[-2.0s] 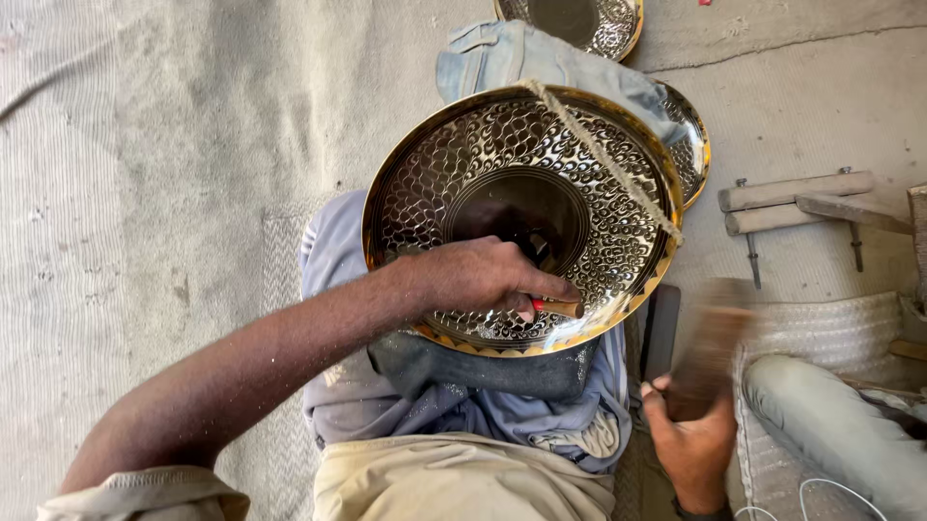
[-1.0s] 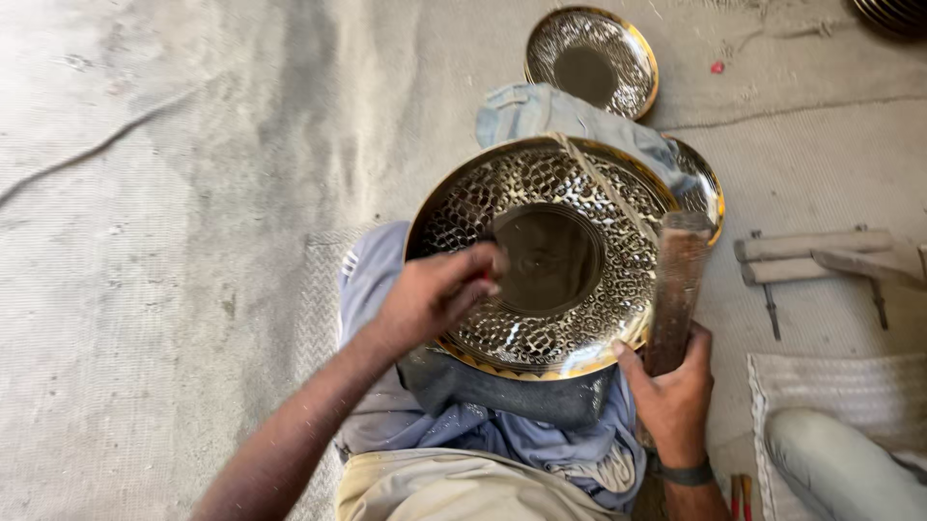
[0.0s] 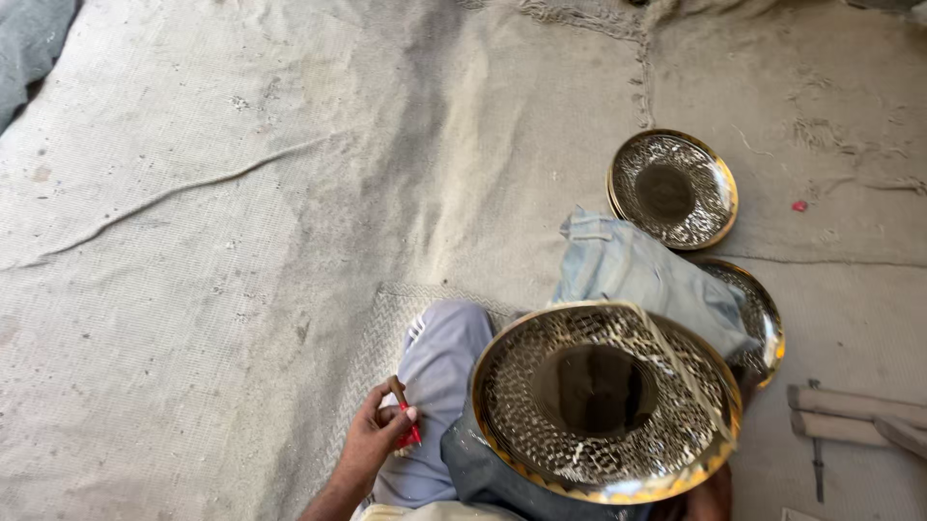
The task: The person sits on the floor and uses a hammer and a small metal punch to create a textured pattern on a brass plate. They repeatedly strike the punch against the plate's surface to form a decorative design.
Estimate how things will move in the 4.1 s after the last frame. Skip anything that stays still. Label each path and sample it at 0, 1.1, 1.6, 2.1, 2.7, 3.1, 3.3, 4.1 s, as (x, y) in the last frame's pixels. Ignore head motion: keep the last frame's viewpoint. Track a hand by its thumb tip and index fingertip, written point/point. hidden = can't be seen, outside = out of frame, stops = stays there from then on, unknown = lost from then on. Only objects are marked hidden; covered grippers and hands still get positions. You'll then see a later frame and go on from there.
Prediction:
wooden mallet stick: hidden outside (627, 472) (650, 408) (636, 451) (622, 452) (620, 449) (610, 459)
small punch with red band: (406, 410) (452, 452) (509, 415) (508, 414) (510, 415) (511, 418) (509, 412) (492, 417)
left hand: (412, 410)/(402, 387) (457, 447)/(447, 405) (514, 437)/(510, 399) (514, 437)/(509, 397) (515, 435)/(510, 395) (515, 435)/(511, 396) (516, 434)/(513, 396) (505, 429)/(496, 398)
right hand: (674, 445)/(705, 425) (666, 520)/(718, 511) outside/(668, 463) (642, 472)/(637, 392) (657, 495)/(631, 398) (652, 504)/(633, 410) (653, 509)/(633, 411) (636, 514)/(637, 425)

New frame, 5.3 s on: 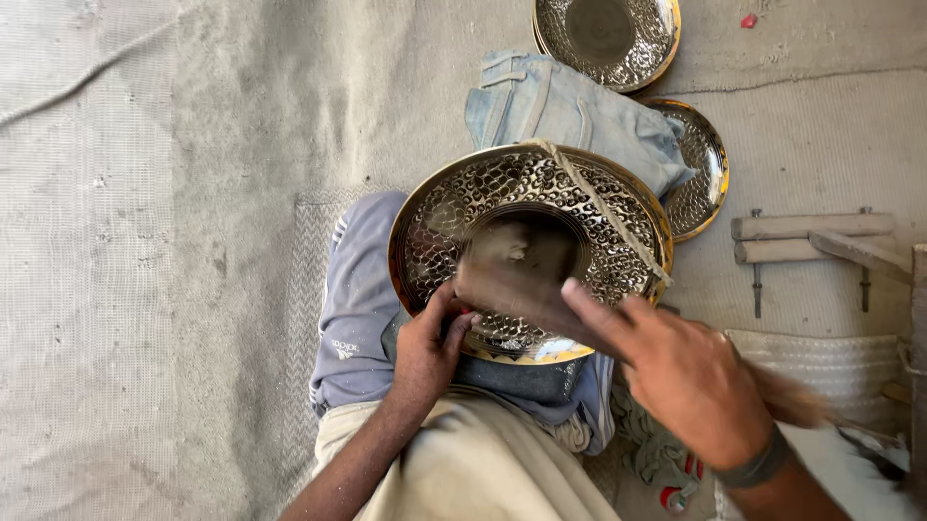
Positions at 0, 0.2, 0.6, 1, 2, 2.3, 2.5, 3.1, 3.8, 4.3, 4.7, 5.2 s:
wooden mallet stick: (608, 333) (615, 330) (575, 291) (581, 294) (613, 326) (585, 308) (605, 333) (614, 285) (610, 308) (660, 316) (626, 359) (649, 335)
small punch with red band: (463, 307) (466, 309) (467, 302) (465, 303) (468, 303) (470, 302) (469, 302) (474, 300) (490, 316) (487, 299) (516, 320) (517, 318)
left hand: (474, 320)/(460, 287) (475, 321)/(462, 288) (477, 322)/(463, 287) (480, 318)/(464, 283) (478, 320)/(467, 282) (478, 320)/(470, 282) (478, 319)/(470, 279) (479, 318)/(473, 281) (504, 330)/(494, 292) (504, 319)/(492, 284) (515, 339)/(524, 301) (515, 338)/(523, 300)
right hand: (612, 357)/(577, 270) (610, 354)/(583, 268) (609, 334)/(597, 253) (610, 339)/(591, 255) (617, 355)/(602, 269) (622, 360)/(596, 275) (621, 365)/(596, 276) (617, 351)/(618, 269) (625, 365)/(646, 286) (638, 378)/(682, 318) (630, 405)/(661, 357) (642, 389)/(669, 343)

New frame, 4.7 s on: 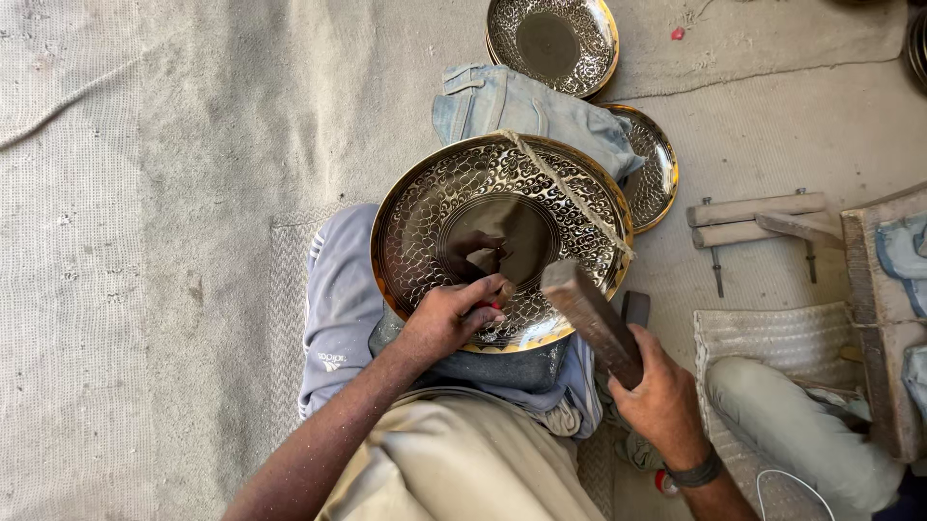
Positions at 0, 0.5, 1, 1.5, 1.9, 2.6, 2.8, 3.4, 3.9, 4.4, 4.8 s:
wooden mallet stick: (600, 330) (617, 301) (603, 310) (595, 328) (626, 309) (667, 311) (629, 303) (639, 328) (690, 368) (605, 348) (610, 348)
small punch with red band: (497, 300) (497, 297) (499, 298) (498, 299) (500, 297) (501, 300) (502, 295) (483, 281) (522, 305) stops
left hand: (498, 318)/(503, 281) (497, 317)/(501, 280) (498, 316)/(502, 278) (496, 315)/(503, 277) (495, 315)/(505, 277) (496, 318)/(508, 279) (497, 318)/(511, 280) (493, 303)/(498, 264) (510, 323)/(533, 288) stops
right hand: (608, 372)/(631, 323) (617, 353)/(634, 305) (626, 366)/(638, 307) (623, 369)/(629, 318) (618, 366)/(634, 310) (614, 361)/(633, 316) (614, 361)/(629, 308) (606, 375)/(632, 340) (616, 384)/(641, 361) (618, 389)/(643, 343) (610, 394)/(635, 348)

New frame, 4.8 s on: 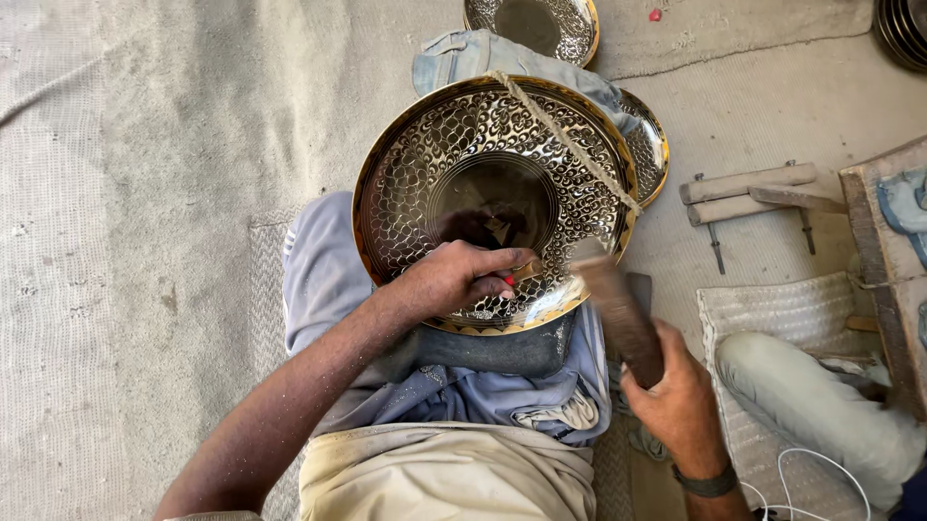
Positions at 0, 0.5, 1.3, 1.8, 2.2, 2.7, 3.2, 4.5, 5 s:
wooden mallet stick: (623, 321) (608, 319) (700, 296) (648, 299) (620, 305) (643, 299) (658, 289) (612, 293) (611, 312)
right hand: (627, 374)/(651, 318) (623, 372)/(649, 318) (634, 339)/(660, 294) (634, 339)/(661, 303) (637, 350)/(663, 304) (634, 355)/(663, 308) (638, 340)/(664, 295) (637, 343)/(653, 295) (637, 366)/(662, 311)

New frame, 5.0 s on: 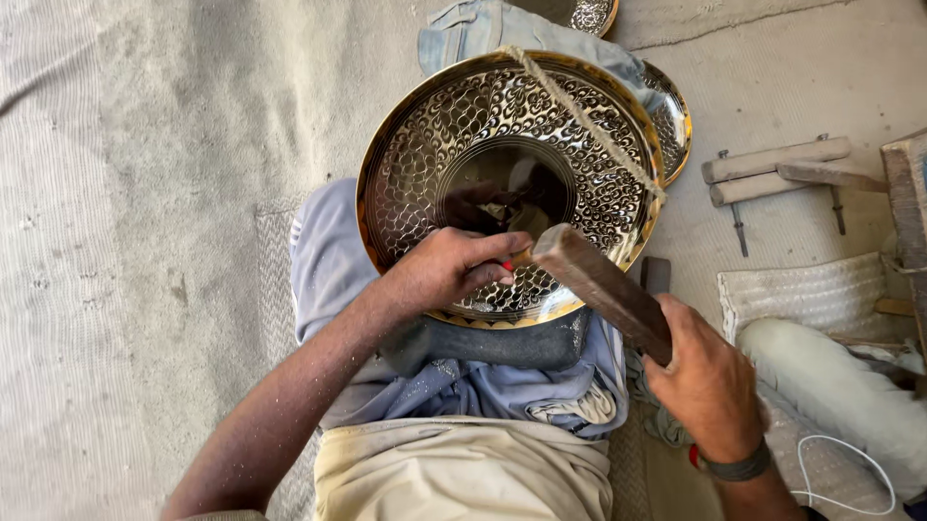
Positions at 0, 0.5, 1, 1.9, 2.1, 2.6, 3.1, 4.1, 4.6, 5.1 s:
wooden mallet stick: (620, 301) (694, 286) (610, 292) (685, 285) (629, 283) (606, 306) (697, 299) (630, 296) (740, 281) (679, 284)
right hand: (649, 356)/(673, 298) (639, 325)/(670, 280) (640, 334)/(667, 280) (642, 322)/(670, 276) (634, 337)/(652, 291) (630, 359)/(656, 300) (637, 337)/(668, 288) (642, 350)/(659, 289) (645, 329)/(667, 299) (632, 331)/(654, 283)

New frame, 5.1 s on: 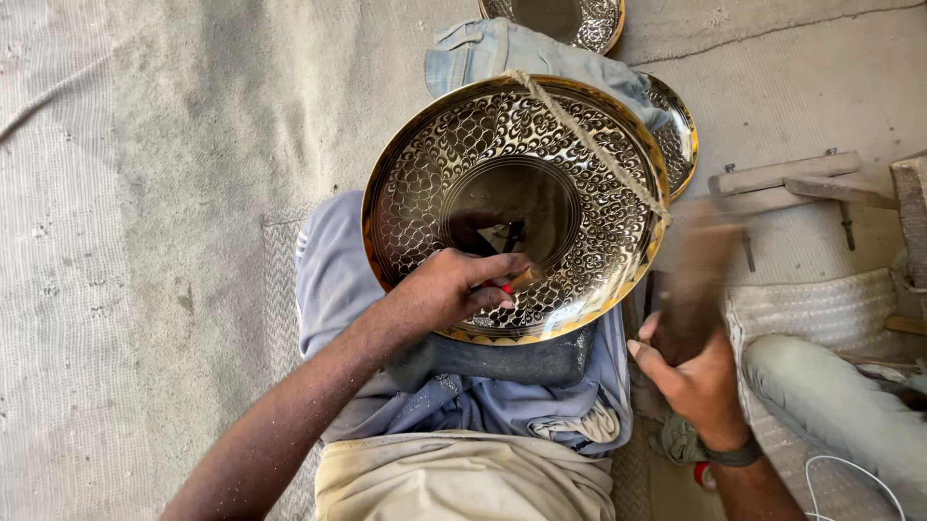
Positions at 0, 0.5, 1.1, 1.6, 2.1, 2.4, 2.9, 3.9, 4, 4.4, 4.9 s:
wooden mallet stick: (690, 297) (622, 307) (609, 303) (730, 207) (621, 302) (640, 275) (656, 267) (705, 268) (627, 278) (685, 296) (665, 298)
small punch with red band: (517, 282) (519, 283) (506, 277) (477, 254) (516, 251) (514, 256) (518, 252) (520, 250) (520, 259) (539, 254) (548, 263)
left hand: (507, 302)/(528, 259) (503, 305)/(529, 263) (500, 289)/(515, 256) (493, 277)/(486, 234) (515, 277)/(517, 233) (518, 277)/(518, 233) (517, 280)/(520, 235) (517, 280)/(524, 235) (519, 279)/(526, 233) (537, 280)/(545, 227) (540, 286)/(565, 244)
right hand: (640, 343)/(664, 295) (646, 351)/(670, 300) (622, 359)/(650, 303) (640, 262)/(703, 225) (632, 341)/(668, 290) (680, 322)/(685, 258) (683, 321)/(712, 258) (669, 318)/(703, 278) (665, 330)/(679, 277) (644, 354)/(678, 314) (670, 340)/(703, 304)

